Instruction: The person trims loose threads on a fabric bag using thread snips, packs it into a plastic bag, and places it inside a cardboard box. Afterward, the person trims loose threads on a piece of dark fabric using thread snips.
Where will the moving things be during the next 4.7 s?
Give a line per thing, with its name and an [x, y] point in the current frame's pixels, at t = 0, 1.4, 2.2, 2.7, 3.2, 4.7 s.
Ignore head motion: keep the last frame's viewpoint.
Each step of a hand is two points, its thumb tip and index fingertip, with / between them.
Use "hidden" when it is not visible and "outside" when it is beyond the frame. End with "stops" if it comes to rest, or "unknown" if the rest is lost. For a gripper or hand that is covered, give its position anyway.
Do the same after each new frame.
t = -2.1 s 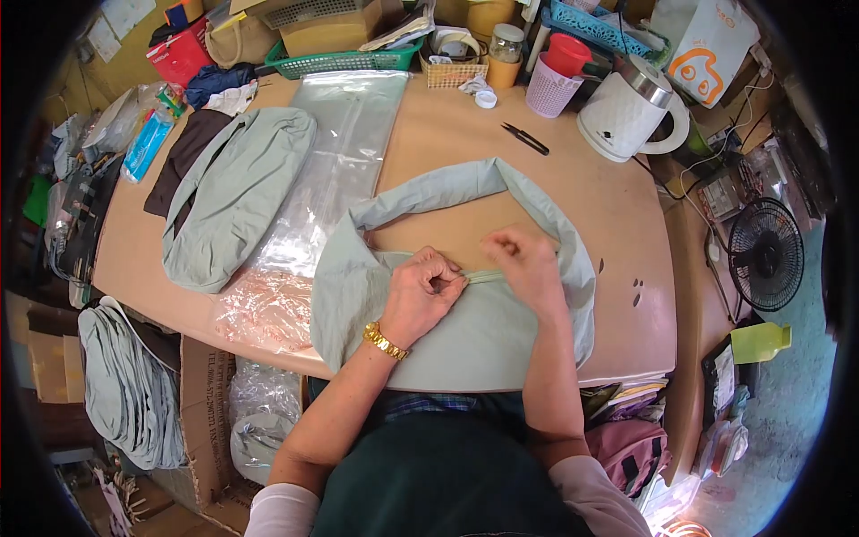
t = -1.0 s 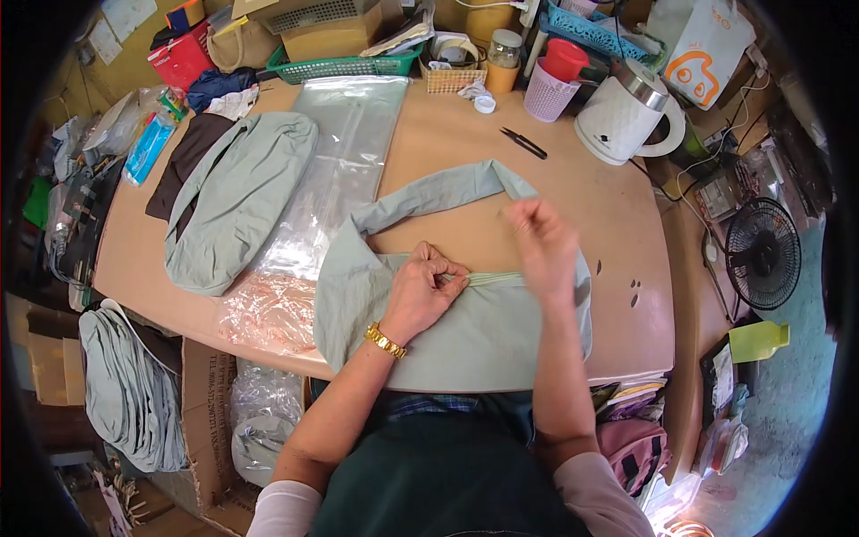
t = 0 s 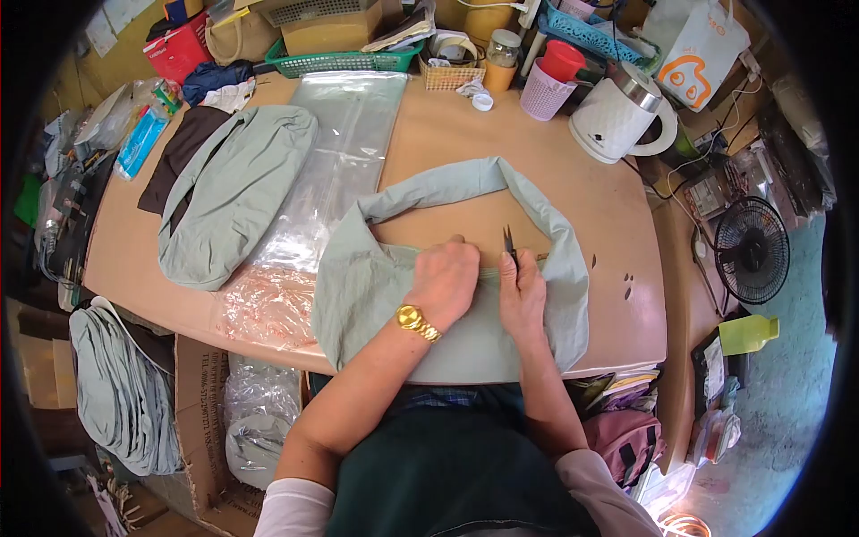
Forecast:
pale green fabric shoulder bag: [463, 329] [462, 317] [458, 318] [453, 321] [436, 307] [471, 315]
black thread snips: [511, 248] [497, 266] [427, 162] [421, 179] hidden [508, 135]
left hand: [465, 269]/[468, 260] [395, 203]/[386, 205] [397, 280]/[412, 225] [400, 288]/[396, 213] [522, 307]/[531, 261] [369, 208]/[358, 161]
right hand: [500, 253]/[504, 265] [493, 270]/[508, 276] [424, 165]/[431, 168] [414, 180]/[421, 180] [550, 209]/[568, 195] [526, 326]/[555, 276]

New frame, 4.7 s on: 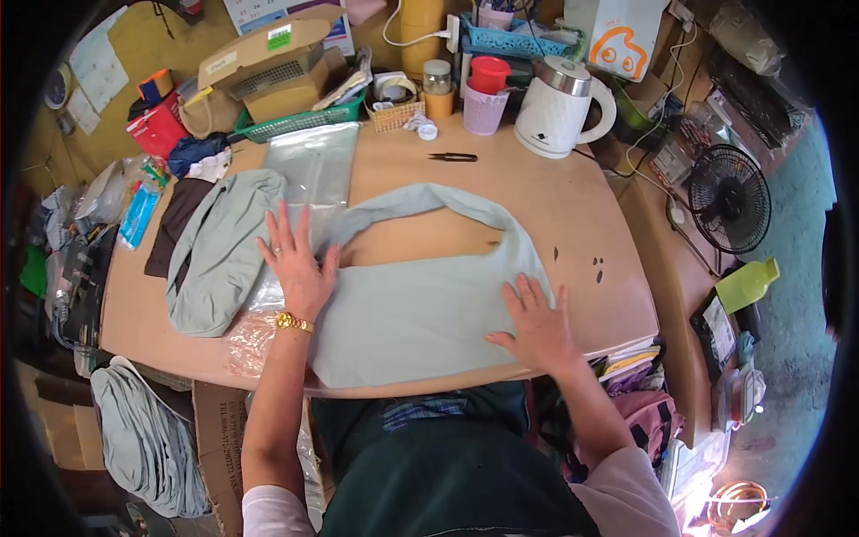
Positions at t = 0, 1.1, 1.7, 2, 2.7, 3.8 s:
pale green fabric shoulder bag: [423, 320] [440, 318] [456, 306] [463, 304] [428, 299] [428, 299]
clear plastic bag: [298, 222] [298, 222] [298, 222] [298, 222] [298, 222] [282, 245]
left hand: [333, 246]/[314, 209] [401, 291]/[387, 238] [481, 318]/[481, 286] [523, 255]/[528, 229] [429, 390]/[415, 339] [283, 312]/[278, 289]
right hand: [491, 325]/[510, 275] [526, 255]/[528, 244] [493, 306]/[506, 268] [483, 315]/[498, 269] [472, 309]/[474, 270] [257, 300]/[249, 295]

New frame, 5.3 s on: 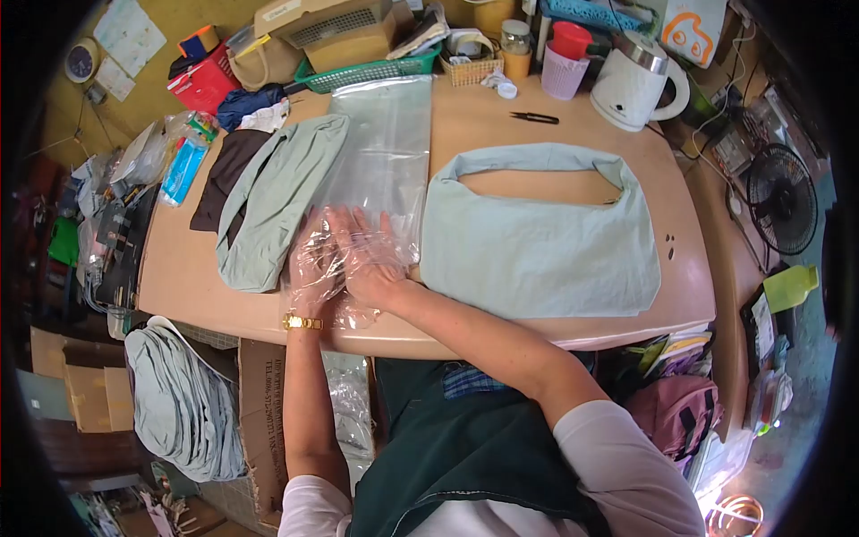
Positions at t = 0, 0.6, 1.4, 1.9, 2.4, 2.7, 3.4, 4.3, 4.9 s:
clear plastic bag: [369, 188] [363, 195] [363, 193] [360, 212] [264, 373] [225, 444] [487, 336] [491, 348] [497, 323]
left hand: [333, 237]/[327, 216] [309, 245]/[293, 224] [323, 281]/[313, 252] [330, 306]/[290, 285] [204, 456]/[168, 440] [197, 474]/[162, 476] [482, 324]/[483, 276] [487, 323]/[473, 314] [487, 282]/[497, 318]
right hand: [349, 258]/[341, 211] [337, 274]/[323, 244] [322, 269]/[340, 208] [328, 278]/[329, 211] [343, 255]/[333, 198] [295, 344]/[294, 306] [600, 292]/[598, 294] [525, 310]/[526, 299] [472, 305]/[495, 314]

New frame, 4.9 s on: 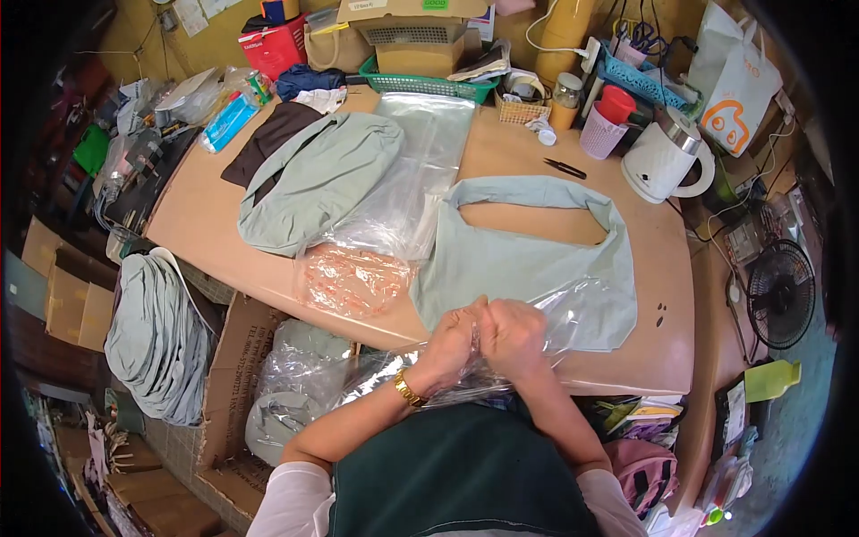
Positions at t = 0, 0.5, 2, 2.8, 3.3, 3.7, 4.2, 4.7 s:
clear plastic bag: [483, 342] [478, 342] [385, 308] [416, 325] [509, 350] [510, 347] [454, 331] [505, 340]
left hand: [485, 297]/[485, 331] [459, 286]/[453, 301] [347, 231]/[359, 244] [283, 187]/[312, 198] [407, 342]/[406, 341] [407, 303]/[404, 308] [343, 243]/[356, 248] [392, 312]/[405, 313]
right hand: [467, 312]/[485, 327] [494, 300]/[499, 317] [559, 377]/[544, 334] [618, 391]/[606, 386] [638, 304]/[619, 305] [644, 321]/[624, 318] [549, 395]/[542, 388] [653, 311]/[637, 301]

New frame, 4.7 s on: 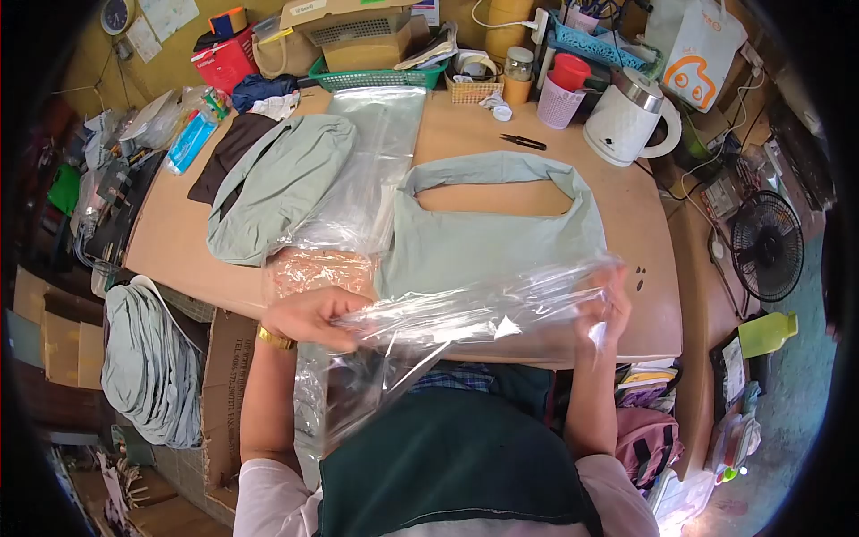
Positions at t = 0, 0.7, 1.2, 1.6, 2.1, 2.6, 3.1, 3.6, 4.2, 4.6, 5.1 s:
pale green fabric shoulder bag: [497, 259] [497, 259] [497, 259] [497, 259] [515, 269] [508, 275] [518, 282] [578, 268] [527, 240] [395, 195] [563, 176]
clear plastic bag: [463, 322] [436, 309] [439, 324] [478, 258] [418, 141] [423, 169] [381, 225] [379, 227] [384, 146] [412, 179] [561, 183]
left hand: [343, 307]/[360, 306] [294, 245]/[320, 250] [270, 269]/[311, 271] [309, 286]/[323, 260] [469, 285]/[446, 262] [490, 310]/[447, 261] [334, 312]/[334, 289] [298, 248]/[287, 232] [390, 198]/[432, 145] [437, 265]/[467, 250] [451, 351]/[508, 301]
right hand: [624, 275]/[606, 266] [574, 315]/[551, 326] [590, 325]/[563, 327] [672, 247]/[651, 217] [544, 293]/[564, 257] [586, 347]/[577, 331] [480, 255]/[478, 239] [612, 252]/[618, 245] [602, 230]/[593, 212] [470, 185]/[445, 164] [626, 150]/[638, 138]

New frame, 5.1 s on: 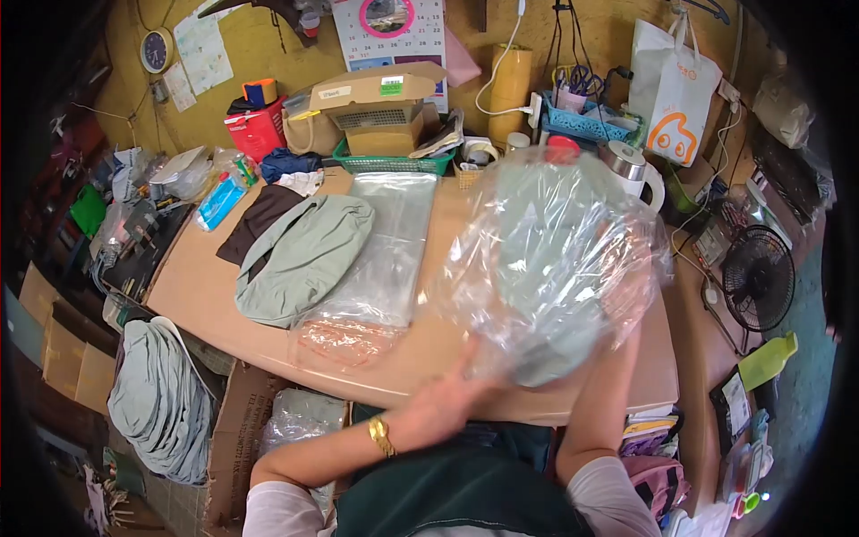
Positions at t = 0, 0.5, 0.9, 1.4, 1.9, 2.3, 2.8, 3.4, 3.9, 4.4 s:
pale green fabric shoulder bag: [548, 255] [527, 333] [474, 361] [481, 329] [558, 318] [562, 308] [555, 317] [516, 343] [510, 335] [497, 310]
clear plastic bag: [544, 262] [489, 330] [457, 346] [508, 344] [560, 338] [560, 334] [552, 343] [529, 359] [525, 353] [514, 342]
left hand: [456, 405]/[503, 361] [462, 454]/[514, 427] [562, 295]/[554, 251] [639, 364]/[639, 369] [481, 349]/[452, 315] [485, 383]/[484, 349] [508, 393]/[503, 373] [444, 375]/[455, 381] [434, 341]/[445, 346] [454, 370]/[462, 364]
right hand: [597, 227]/[608, 214] [488, 324]/[495, 298] [451, 330]/[457, 282] [449, 320]/[455, 279] [485, 324]/[488, 290] [492, 266]/[503, 243] [472, 294]/[488, 262] [509, 312]/[533, 278] [501, 307]/[517, 271] [509, 274]/[540, 249]

